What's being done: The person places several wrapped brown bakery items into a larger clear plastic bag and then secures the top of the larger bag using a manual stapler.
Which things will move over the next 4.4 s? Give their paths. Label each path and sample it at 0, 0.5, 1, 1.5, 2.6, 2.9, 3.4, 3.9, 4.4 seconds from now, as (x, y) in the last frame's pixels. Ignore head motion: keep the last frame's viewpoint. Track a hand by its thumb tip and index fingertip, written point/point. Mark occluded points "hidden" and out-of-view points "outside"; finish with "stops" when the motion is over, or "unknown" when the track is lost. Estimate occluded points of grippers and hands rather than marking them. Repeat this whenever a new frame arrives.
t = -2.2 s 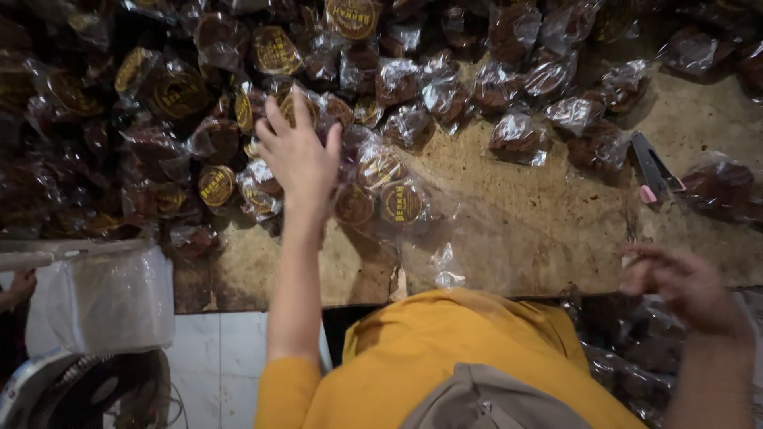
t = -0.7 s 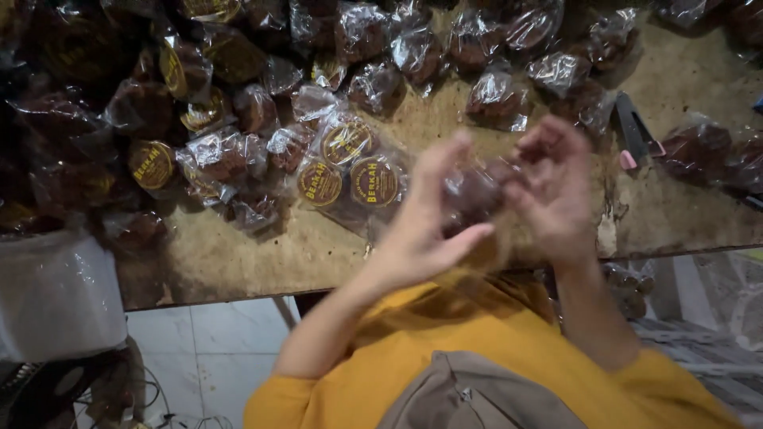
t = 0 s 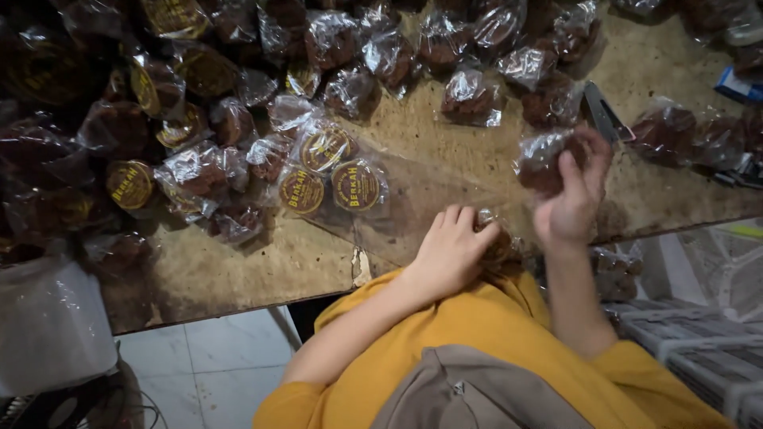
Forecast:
wrapped brown cake with yellow label: (495, 238) (560, 218) (548, 212) (484, 239) (424, 184) (405, 169) (405, 165) (404, 174) (404, 174)
left hand: (479, 260)/(488, 235) (459, 243)/(482, 218) (455, 231)/(458, 225) (465, 255)/(467, 234) (455, 258)/(426, 181) (456, 250)/(424, 176) (461, 247)/(424, 171) (482, 224)/(478, 224) (482, 215)/(482, 207)
right hand: (563, 154)/(577, 133) (549, 219)/(573, 212) (534, 222)/(548, 205) (496, 235)/(478, 236) (427, 236)/(434, 217) (433, 198)/(439, 183) (507, 203)/(491, 202) unknown

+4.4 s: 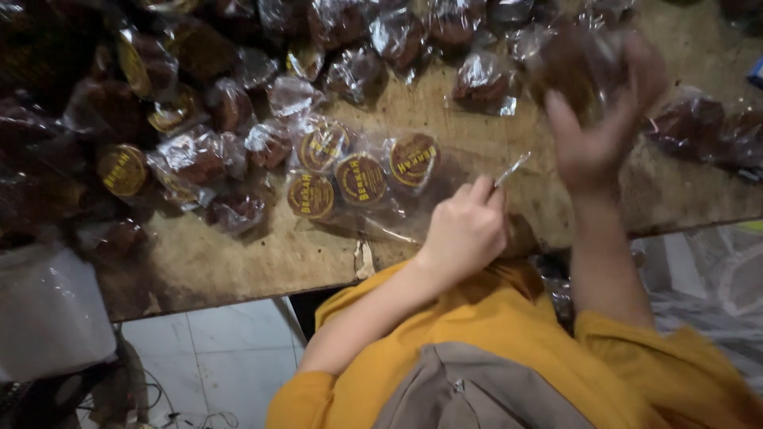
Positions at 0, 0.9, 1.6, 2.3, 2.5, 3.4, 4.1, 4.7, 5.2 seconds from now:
large clear plastic bag of cakes: (391, 185) (389, 191) (385, 192) (374, 188) (369, 185) (361, 172) (356, 173) (350, 169) (354, 180)
wrapped brown cake with yellow label: (412, 160) (412, 160) (412, 160) (412, 160) (412, 160) (401, 169) (400, 173) (396, 161) hidden
wrapped brown cake with yellow label: (578, 74) (478, 219) (442, 224) (423, 220) (398, 217) (368, 212) (357, 213) hidden hidden
left hand: (494, 212)/(493, 204) (489, 255)/(488, 241) (485, 284)/(454, 266) (480, 292)/(425, 216) (477, 290)/(409, 213) (476, 293)/(410, 213) (450, 231)/(411, 176) (445, 241)/(400, 168) (356, 219)/(269, 149)
right hand: (557, 104)/(619, 48) (491, 232)/(503, 188) (459, 236)/(467, 225) (455, 241)/(463, 233) (435, 235)/(437, 227) (413, 248)/(427, 241) (459, 250)/(448, 242) (443, 217)/(429, 186) (412, 228)/(382, 248)

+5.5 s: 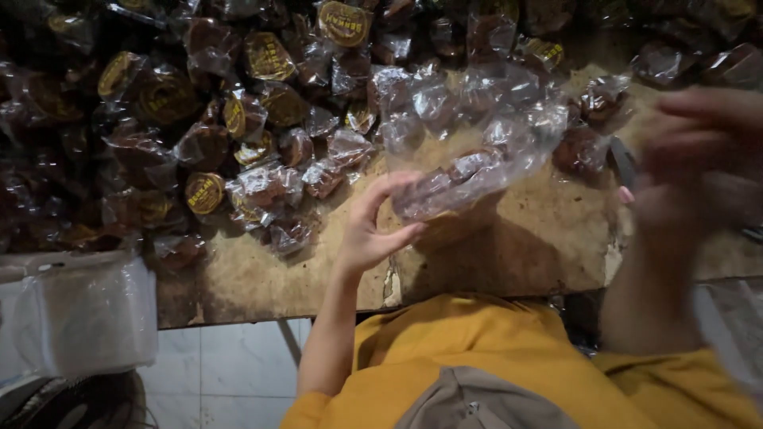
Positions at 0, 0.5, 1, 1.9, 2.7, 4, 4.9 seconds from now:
large clear plastic bag of cakes: (471, 161) (467, 182) (434, 164) (467, 179) (463, 164) (483, 213) (485, 207)
grey and pink stapler: (625, 167) (625, 167) (625, 167) (625, 167) (625, 167) (625, 167) (693, 166)
left hand: (426, 224)/(418, 179) (437, 201)/(435, 187) (426, 138)/(427, 124) (469, 173)/(463, 175) (443, 163)/(459, 128) (473, 230)/(458, 218) (472, 218)/(466, 221)
right hand: (662, 179)/(638, 142) (508, 173)/(507, 174) (434, 184)/(446, 161) (465, 205)/(473, 172) (470, 148)/(475, 133) (494, 211)/(499, 208) (674, 159)/(685, 138)

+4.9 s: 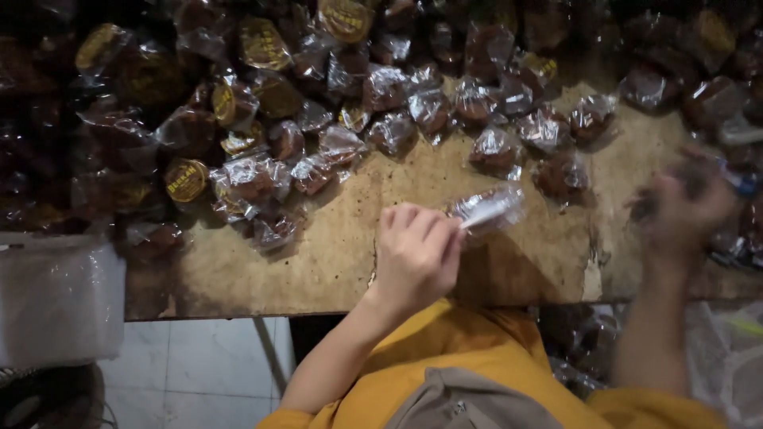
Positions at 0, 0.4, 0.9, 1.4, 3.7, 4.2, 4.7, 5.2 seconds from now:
large clear plastic bag of cakes: (477, 217) (476, 216) (476, 221) (405, 209) hidden hidden hidden hidden
grey and pink stapler: (674, 191) (513, 257) (473, 272) (562, 227) stops
left hand: (463, 227)/(457, 230) (475, 242)/(470, 240) (462, 266)/(431, 222) (404, 229)/(373, 203) (123, 259)/(94, 253) (127, 279)/(96, 245) (122, 317)/(93, 313) (98, 316)/(77, 324)
right hand: (656, 183)/(668, 164) (502, 275)/(506, 249) (483, 305)/(461, 267) (565, 223)/(556, 209) (683, 305)/(680, 291) (677, 308)/(678, 292) (671, 309)/(672, 298) (669, 313)/(669, 300)

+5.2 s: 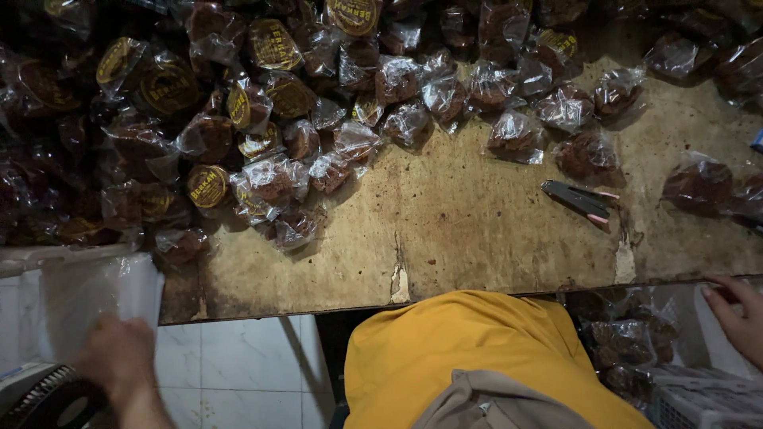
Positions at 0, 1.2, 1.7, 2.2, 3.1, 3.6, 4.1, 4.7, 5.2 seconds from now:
stack of flat plastic bags: (101, 304) (94, 304) (189, 282) (292, 258) (313, 286) (258, 275) (301, 257) (298, 239) (294, 235)
wrapped brown cake with yellow label: hidden hidden hidden hidden hidden hidden (538, 88) (538, 88) (487, 121)
bunch of wrapped brown cakes: (274, 182) (274, 182) (274, 182) (274, 182) (288, 171) (473, 117) (548, 112) stops
right hand: (705, 289)/(703, 276) (667, 263)/(666, 247) (666, 270)/(663, 254) (657, 287)/(655, 271) (266, 232)/(247, 204) (428, 130)/(433, 117) (309, 166)/(302, 146) (428, 147)/(405, 134) (489, 141)/(490, 105)

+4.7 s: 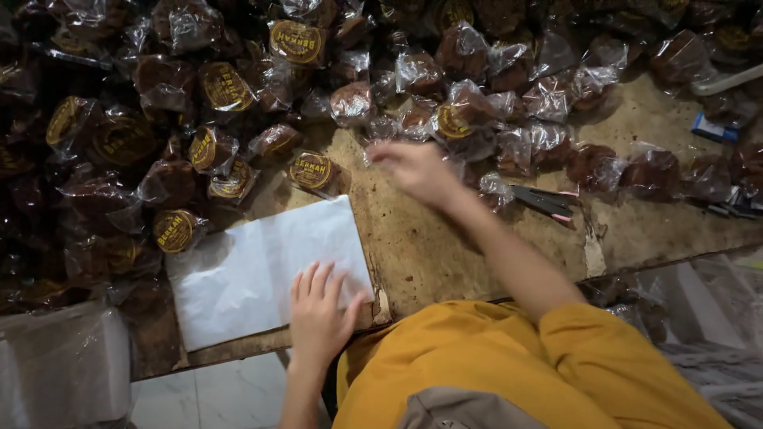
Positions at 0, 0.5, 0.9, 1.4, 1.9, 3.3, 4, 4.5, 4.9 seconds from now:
large clear plastic bag: hidden hidden (281, 267) (288, 261) (265, 242) (382, 245) (369, 229) stops
wrapped brown cake with yellow label: (459, 122) (436, 139) (444, 150) (479, 205) (460, 246) (380, 246) (370, 247) stops
wrapped brown cake with yellow label: (312, 172) (312, 172) (312, 172) (312, 172) (312, 172) (312, 172) (320, 154) (445, 190) (494, 211)
wrapped brown cake: (417, 117) (417, 117) (417, 117) (417, 117) (417, 117) (417, 117) (415, 127) (463, 156) (512, 187)
left hand: (365, 296)/(344, 271) (344, 256)/(334, 245) (346, 260)/(324, 270) (274, 259)/(283, 265) (362, 247)/(357, 260) (440, 287)/(463, 259) (330, 172)/(306, 129) (468, 214)/(414, 143) (358, 254)/(342, 234)
right hand: (388, 167)/(365, 157) (451, 152)/(447, 118) (449, 152)/(448, 126) (467, 217)/(484, 194) (472, 268)/(469, 254) (387, 253)/(402, 231) (441, 140)/(407, 126) (475, 170)/(468, 141) (485, 220)/(526, 177)

